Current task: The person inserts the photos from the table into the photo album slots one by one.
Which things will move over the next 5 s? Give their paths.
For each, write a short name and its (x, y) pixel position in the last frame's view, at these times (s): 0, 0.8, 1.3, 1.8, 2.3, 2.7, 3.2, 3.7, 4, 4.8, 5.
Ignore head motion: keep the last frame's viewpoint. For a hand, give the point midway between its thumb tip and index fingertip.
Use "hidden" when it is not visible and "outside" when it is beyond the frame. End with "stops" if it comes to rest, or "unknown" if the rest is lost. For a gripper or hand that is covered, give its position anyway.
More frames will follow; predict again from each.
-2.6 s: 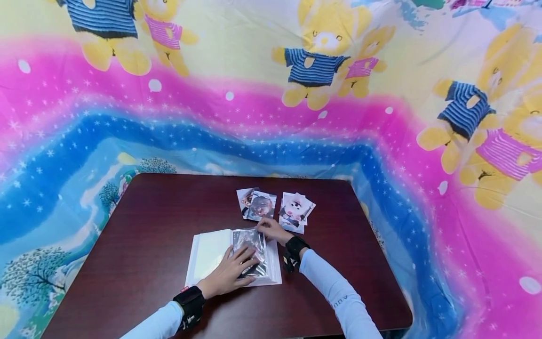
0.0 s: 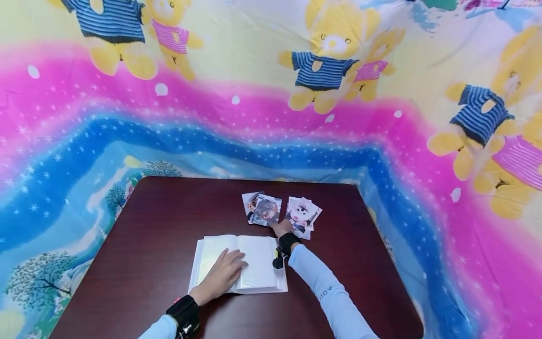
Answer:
hamster photo: (266, 210) (263, 208) (272, 212) (272, 250) (263, 260) (258, 240) (261, 231) (262, 213) (262, 209) (256, 216) (257, 217)
left hand: (244, 268) (243, 269) (242, 261) (241, 239) (251, 253) (244, 244) (244, 251) (252, 259) stops
right hand: (275, 226) (274, 223) (290, 209) (279, 224) (269, 232) (270, 240) (274, 236) (273, 220) (269, 216) (264, 223) (266, 223)

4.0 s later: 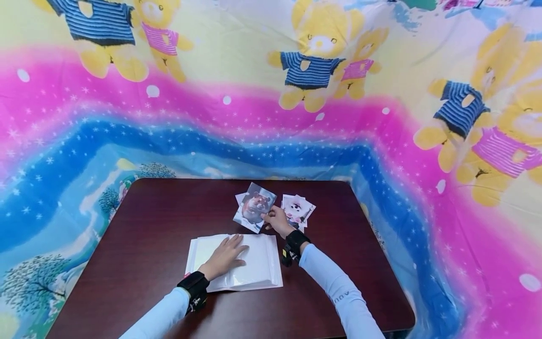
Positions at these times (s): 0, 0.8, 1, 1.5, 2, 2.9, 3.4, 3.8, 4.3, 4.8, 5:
hamster photo: (255, 207) (250, 214) (251, 215) (249, 218) (247, 219) (247, 227) (249, 232) (248, 231) (247, 235) (247, 243) (247, 244)
left hand: (246, 256) (246, 257) (245, 256) (246, 256) (250, 262) (254, 276) stops
right hand: (262, 214) (258, 220) (260, 220) (258, 220) (256, 218) (256, 210) (258, 212) (259, 211) (255, 213) (255, 221) (255, 222)

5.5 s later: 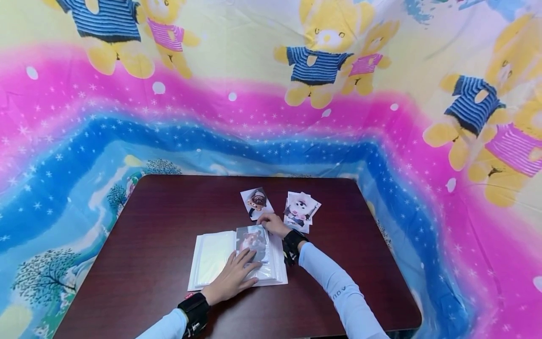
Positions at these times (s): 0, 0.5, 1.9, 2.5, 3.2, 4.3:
left hand: (259, 273) (260, 273) (220, 241) (225, 257) (250, 269) (250, 270)
right hand: (260, 224) (261, 228) (235, 239) (260, 238) (266, 214) (267, 213)

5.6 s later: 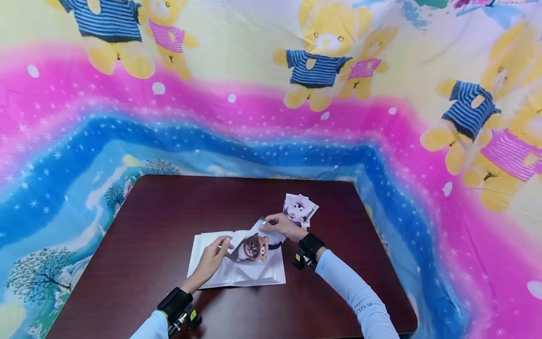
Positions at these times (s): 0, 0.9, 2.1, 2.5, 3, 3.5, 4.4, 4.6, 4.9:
tabby cat photo: (256, 248) (251, 234) (254, 207) (255, 210) (257, 214) (258, 214) (254, 215) stops
left hand: (231, 241) (235, 242) (252, 257) stops
right hand: (265, 230) (257, 234) (263, 210) (264, 214) (269, 217) (268, 218) (265, 214) stops

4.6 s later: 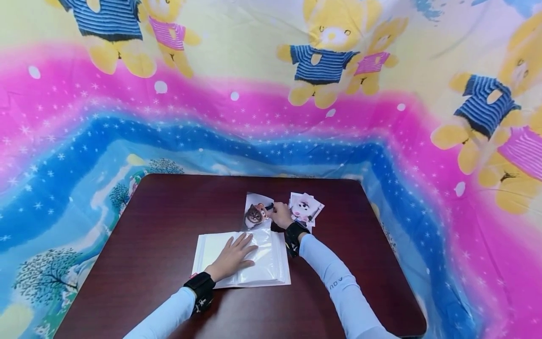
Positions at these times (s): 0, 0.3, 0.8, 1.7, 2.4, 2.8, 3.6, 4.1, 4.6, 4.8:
tabby cat photo: (257, 216) (257, 216) (255, 219) (254, 236) (254, 247) (255, 250) (258, 249) (232, 239) hidden hidden
left hand: (255, 256) (256, 255) (256, 258) (260, 277) (261, 277) (260, 278) (265, 270) (232, 234) (216, 250) (233, 253)
right hand: (269, 214) (268, 213) (263, 202) (261, 213) (261, 225) (260, 233) (263, 226) (239, 232) (265, 238) (268, 237)

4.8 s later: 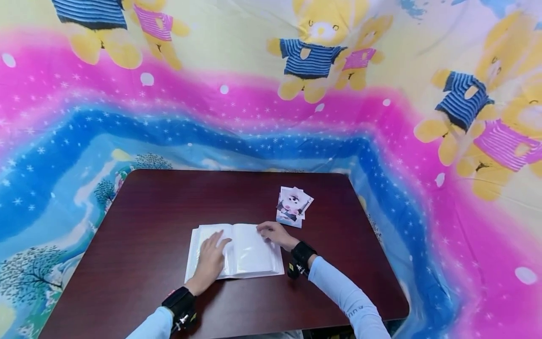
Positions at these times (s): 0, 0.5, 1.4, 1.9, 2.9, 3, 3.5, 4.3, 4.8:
white puppy photo: (290, 204) (291, 203) (290, 203) (290, 203) (269, 215) (264, 223) (258, 262) (252, 242) (249, 230)
left hand: (224, 247) (250, 260) (249, 260) (250, 261) (231, 235) (227, 230) (242, 244) (235, 235) (233, 232)
right hand: (260, 230) (294, 220) (297, 220) (297, 219) (291, 209) (284, 212) (262, 232) (263, 226) (261, 231)

